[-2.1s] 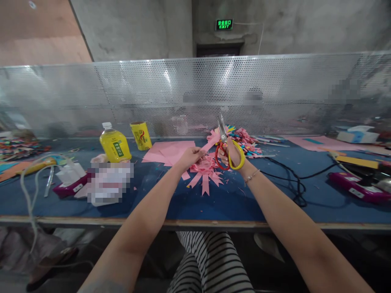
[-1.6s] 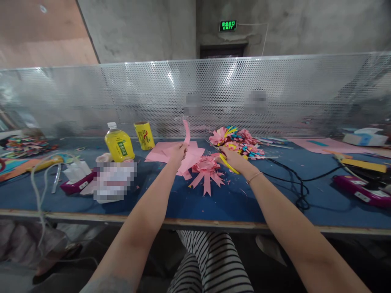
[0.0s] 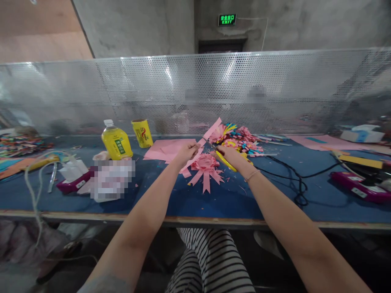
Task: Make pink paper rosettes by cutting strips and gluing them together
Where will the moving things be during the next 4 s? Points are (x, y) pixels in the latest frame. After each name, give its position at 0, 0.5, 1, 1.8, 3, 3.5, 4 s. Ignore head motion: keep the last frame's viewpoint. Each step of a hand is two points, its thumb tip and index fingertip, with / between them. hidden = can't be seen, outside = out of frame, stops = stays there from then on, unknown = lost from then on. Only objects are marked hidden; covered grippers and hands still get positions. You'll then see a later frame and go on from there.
scissors with red and yellow handles: (221, 155) (218, 164) (214, 182) (220, 186) (172, 160) (170, 164) (170, 164)
pink paper strip: (204, 139) (186, 141) (180, 145) hidden (216, 147) (209, 146) (205, 148)
left hand: (202, 145)/(195, 152) (189, 139)/(190, 139) (184, 149)/(182, 149) (227, 195)/(228, 177) (192, 149)/(188, 147) (206, 152)/(206, 152) (205, 151)/(204, 152)
right hand: (216, 154)/(217, 155) (218, 171)/(215, 165) (223, 156)/(220, 156) (229, 169)/(225, 164) (220, 146)/(222, 145) (246, 157)/(248, 154) (245, 159)/(238, 155)

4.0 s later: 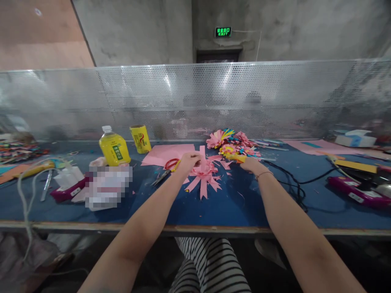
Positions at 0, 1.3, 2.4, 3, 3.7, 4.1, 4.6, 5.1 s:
yellow hot glue gun: (237, 159) (220, 143) (229, 150) (240, 164) stops
right hand: (242, 164)/(235, 160) (222, 153)/(225, 148) (227, 157)/(225, 151) (209, 161)/(205, 158) (207, 160)/(207, 161) (209, 156)/(211, 159) stops

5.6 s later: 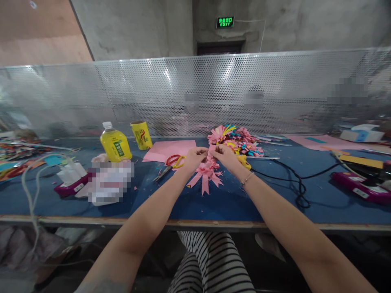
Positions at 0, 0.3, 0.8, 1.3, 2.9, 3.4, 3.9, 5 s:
yellow hot glue gun: (243, 160) (243, 160) (243, 160) (243, 160) hidden (240, 137) hidden (240, 136)
pink paper strip: (211, 150) (212, 148) (212, 148) (212, 150) (206, 146) (204, 146) (205, 146) (213, 148)

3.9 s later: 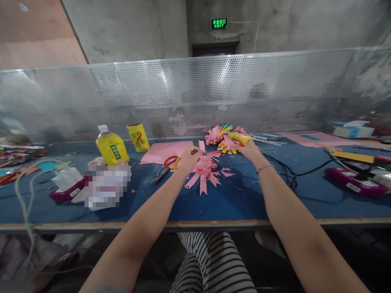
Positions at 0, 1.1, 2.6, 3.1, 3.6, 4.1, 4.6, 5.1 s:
yellow hot glue gun: hidden (235, 135) (226, 136) (227, 137) (239, 157) (245, 160) stops
pink paper strip: (202, 146) (210, 148) (207, 149) (205, 149) (204, 148) (207, 146) stops
left hand: (202, 151)/(201, 153) (210, 154)/(208, 157) stops

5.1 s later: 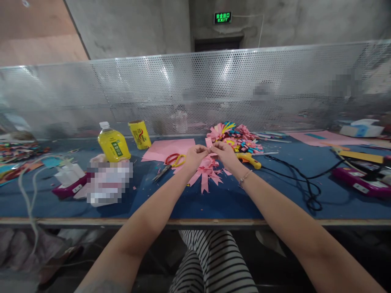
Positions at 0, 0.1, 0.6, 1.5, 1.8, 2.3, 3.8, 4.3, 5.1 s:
pink paper strip: (209, 143) (211, 143) (216, 145) (249, 134) (227, 142) (216, 148) hidden hidden hidden
pink paper rosette with tails: (206, 167) (206, 167) (205, 166) (198, 153) (194, 145) (196, 143) (202, 141) stops
left hand: (211, 151)/(208, 151) (208, 151)/(204, 148) (197, 159)/(192, 157) unknown
right hand: (211, 147)/(213, 149) (213, 146)/(215, 148) (216, 147)/(220, 147) (248, 134)/(254, 134) (227, 142)/(232, 140) (214, 149)/(219, 146) (214, 151)/(216, 145) (215, 152)/(215, 145) (213, 148)/(214, 145)

